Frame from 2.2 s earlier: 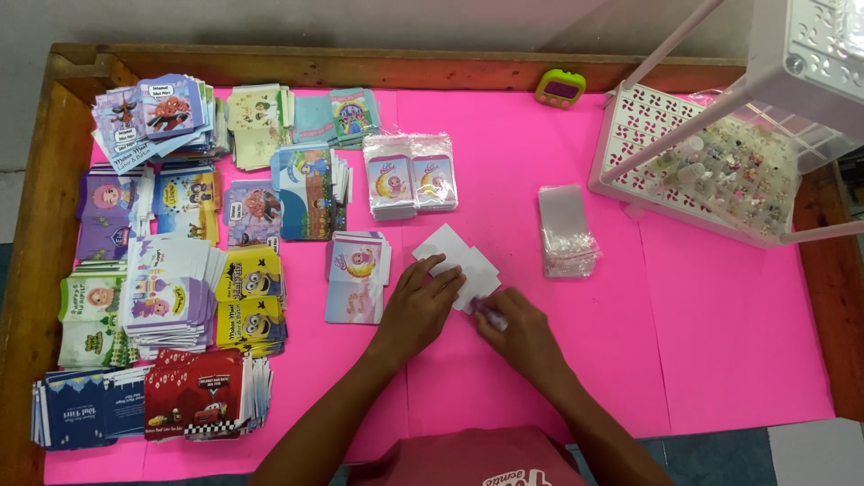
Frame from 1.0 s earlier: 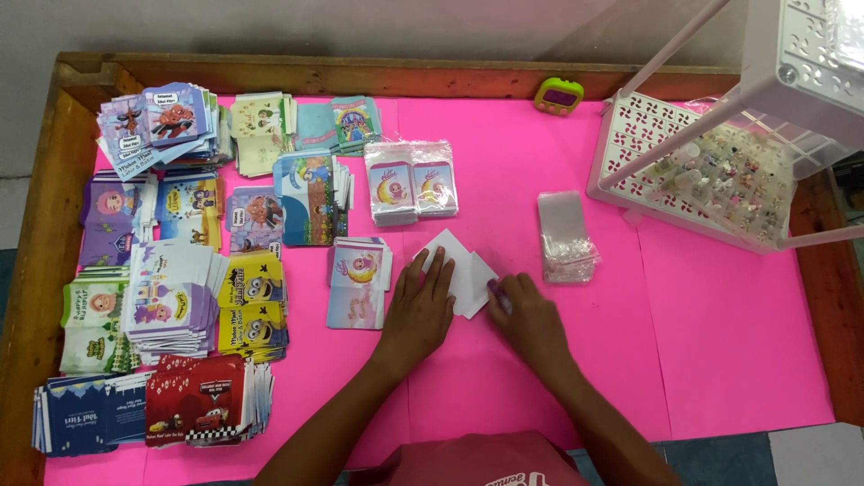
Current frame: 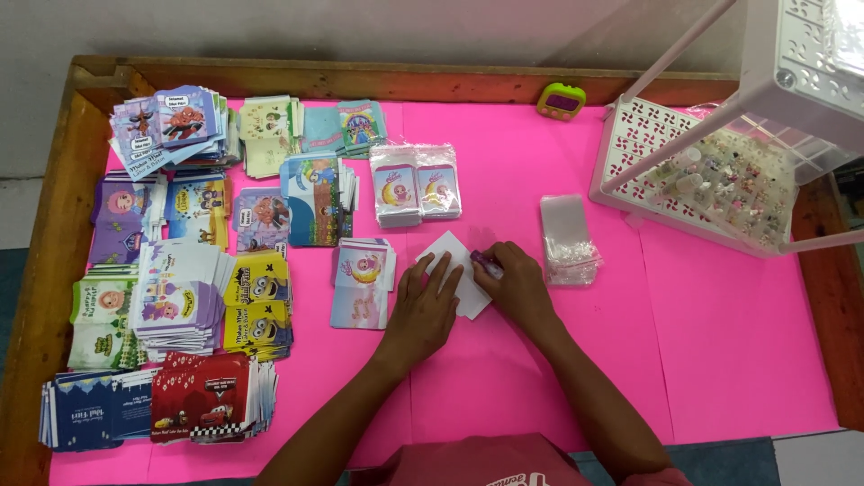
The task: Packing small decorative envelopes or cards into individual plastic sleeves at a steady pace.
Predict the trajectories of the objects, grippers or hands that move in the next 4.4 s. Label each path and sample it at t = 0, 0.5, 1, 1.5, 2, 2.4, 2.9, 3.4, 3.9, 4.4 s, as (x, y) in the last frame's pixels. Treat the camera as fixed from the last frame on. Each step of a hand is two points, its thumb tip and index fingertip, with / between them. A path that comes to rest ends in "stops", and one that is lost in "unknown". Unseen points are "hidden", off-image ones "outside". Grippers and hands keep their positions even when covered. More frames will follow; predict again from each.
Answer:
paper envelope with moon cartoon: (455, 274) (468, 288) (466, 290) (465, 282) stops
purple glue stick: (486, 265) (499, 214) (500, 199) stops
left hand: (455, 296)/(460, 267) (452, 310)/(467, 289) (472, 346)/(466, 290) (460, 320)/(464, 287) (449, 323)/(464, 287) stops
right hand: (474, 265)/(483, 261) (490, 223)/(499, 205) (485, 212)/(510, 185) (499, 288)/(502, 280) (468, 321)/(477, 333) (463, 323)/(474, 333) (493, 314)/(504, 323) (475, 325)/(485, 333) (479, 322)/(487, 331) (480, 318)/(489, 329)

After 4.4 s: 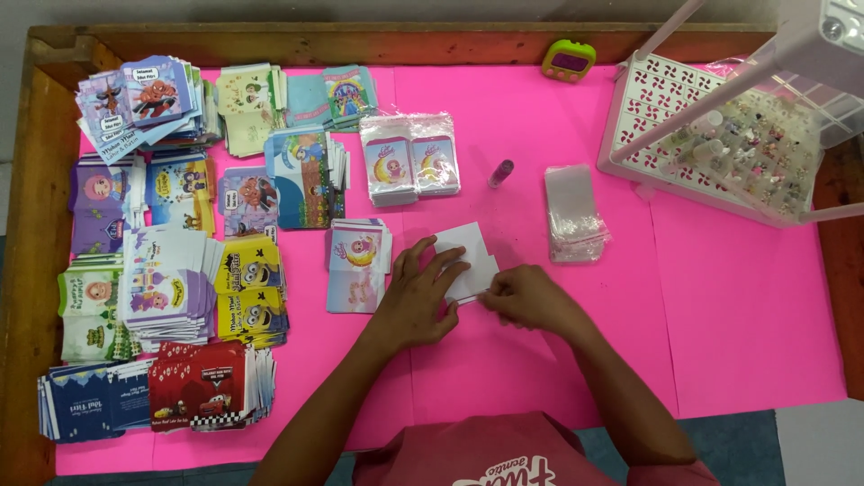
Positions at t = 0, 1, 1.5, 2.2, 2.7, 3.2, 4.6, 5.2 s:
paper envelope with moon cartoon: (464, 262) (460, 274) (460, 279) (460, 282) (454, 281) (453, 282) (455, 278) (479, 234)
left hand: (450, 306)/(466, 269) (464, 293)/(465, 274) (481, 288)/(477, 254) (475, 287)/(468, 262) (481, 292)/(464, 267) (478, 292)/(468, 266) (475, 291)/(471, 267) (487, 311)/(473, 313)
right hand: (484, 300)/(493, 311) (491, 271)/(499, 241) (489, 274)/(487, 255) (502, 272)/(498, 266) (464, 255)/(477, 271) (490, 262)/(501, 275) (488, 274)/(491, 264) (468, 275)/(469, 258)

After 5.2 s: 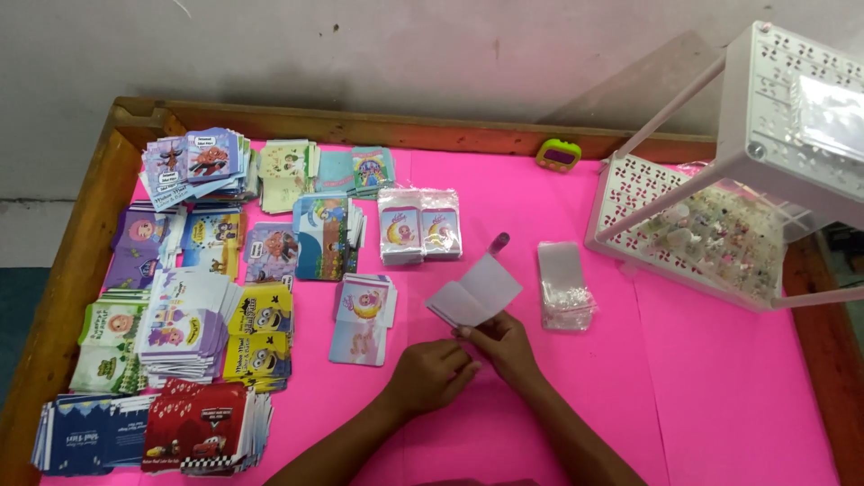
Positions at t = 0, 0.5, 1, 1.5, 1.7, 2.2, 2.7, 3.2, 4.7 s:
paper envelope with moon cartoon: (474, 294) (486, 309) (485, 309) (479, 299) (476, 298) (475, 297) (466, 310) (475, 320) (474, 340)
left hand: (478, 365)/(464, 367) (459, 334)/(457, 331) (456, 334)/(452, 337) (455, 335)/(448, 339) (455, 338)/(448, 343) (455, 333)/(448, 341) (465, 343)/(461, 345) (476, 357)/(469, 349) (461, 338)/(456, 343)
right hand: (462, 332)/(464, 316) (465, 331)/(464, 313) (463, 332)/(469, 315) (471, 331)/(471, 345) (477, 325)/(473, 343) (492, 310)/(489, 301) (515, 314)/(472, 306) (481, 324)/(491, 299) (485, 321)/(476, 321)

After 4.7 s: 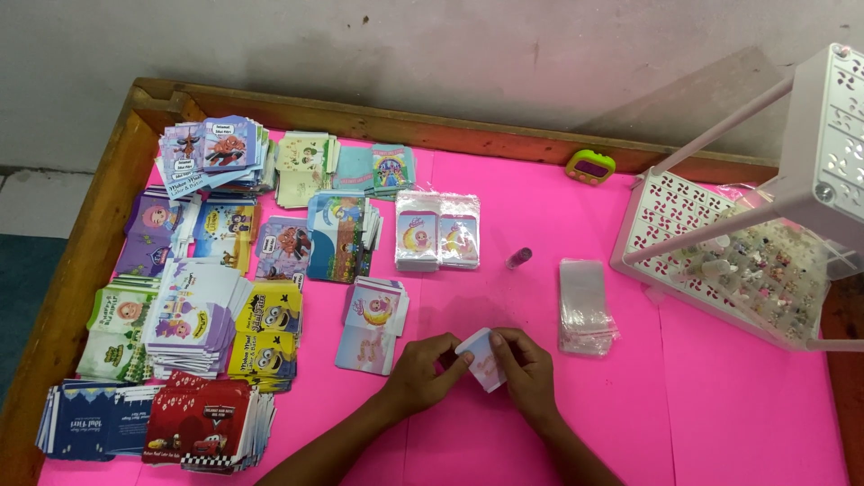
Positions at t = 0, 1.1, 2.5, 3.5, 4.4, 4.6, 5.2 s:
paper envelope with moon cartoon: (483, 359) (478, 370) (459, 330) (468, 378) (467, 378) (457, 355) (479, 345)
left hand: (471, 358)/(464, 361) (463, 348)/(463, 347) (438, 341)/(438, 339) (469, 355)/(465, 350) (460, 350)/(457, 354) (437, 326)/(436, 333) (456, 340)/(452, 328)
right hand: (496, 340)/(486, 339) (476, 354)/(471, 353) (496, 344)/(494, 352) (473, 359)/(464, 360) (476, 364)/(473, 371) (489, 361)/(482, 365) (493, 345)/(494, 341)

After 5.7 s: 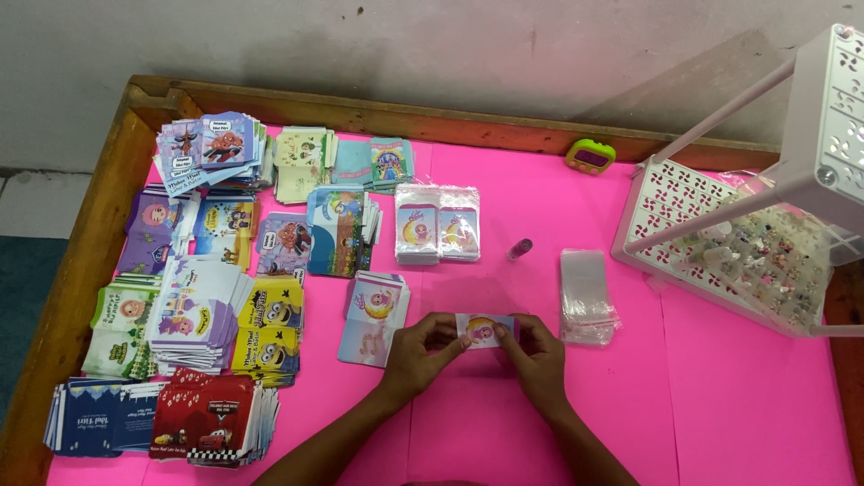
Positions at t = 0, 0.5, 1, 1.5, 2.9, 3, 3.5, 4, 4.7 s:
paper envelope with moon cartoon: (483, 331) (483, 324) (487, 328) (476, 319) (486, 336) (485, 334) (501, 335) stops
clear plastic sleeve: hidden hidden hidden hidden (583, 275) (583, 277) (583, 278) (486, 304) (499, 302)
left hand: (469, 343)/(461, 323) (470, 346)/(465, 324) (472, 350)/(468, 330) (463, 339)/(459, 323) (463, 337)/(466, 331) (467, 343)/(468, 333) (476, 360)/(482, 336) (464, 346)/(463, 348) (466, 352)/(461, 360)
right hand: (500, 331)/(501, 325) (481, 347)/(506, 304) (479, 352)/(502, 307) (521, 325)/(550, 297) (570, 295)/(573, 291) (584, 289)/(587, 283) (591, 288)/(593, 288) (490, 338)/(493, 335) (503, 331)/(507, 328)

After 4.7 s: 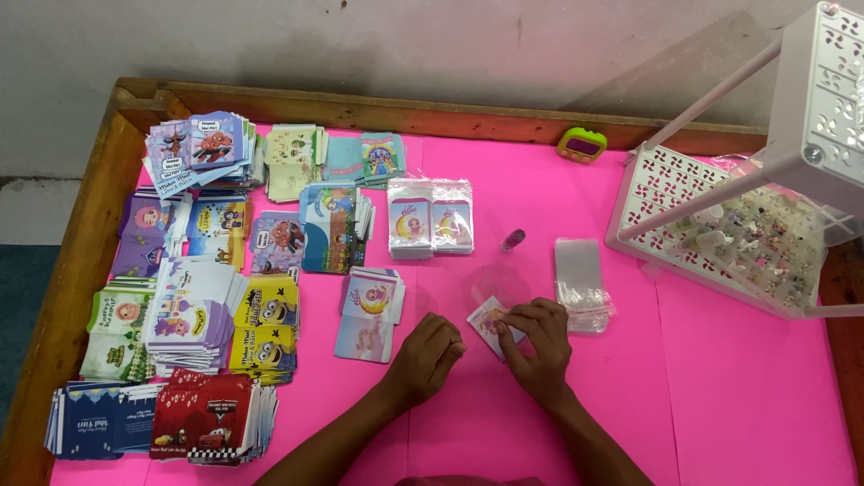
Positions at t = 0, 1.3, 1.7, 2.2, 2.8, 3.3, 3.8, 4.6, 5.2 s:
paper envelope with moon cartoon: (494, 327) (493, 324) (488, 326) (516, 319) (489, 334) (472, 308) (462, 314) (457, 315) (455, 315)
clear plastic sleeve: (494, 293) (468, 306) (449, 307) (446, 313) (450, 307) (449, 302) (460, 312) stops
left hand: (463, 344)/(459, 352) (451, 325)/(460, 313) (449, 318)/(450, 297) (448, 315)/(448, 296) (457, 324)/(458, 303) (447, 316)/(441, 287) (458, 328)/(445, 296) (460, 329)/(454, 302) (460, 328)/(456, 310)
right hand: (499, 322)/(503, 319) (510, 313)/(506, 301) (484, 331)/(494, 308) (523, 317)/(537, 299) (490, 330)/(494, 314) (497, 326)/(511, 299) (493, 330)/(510, 303) stops

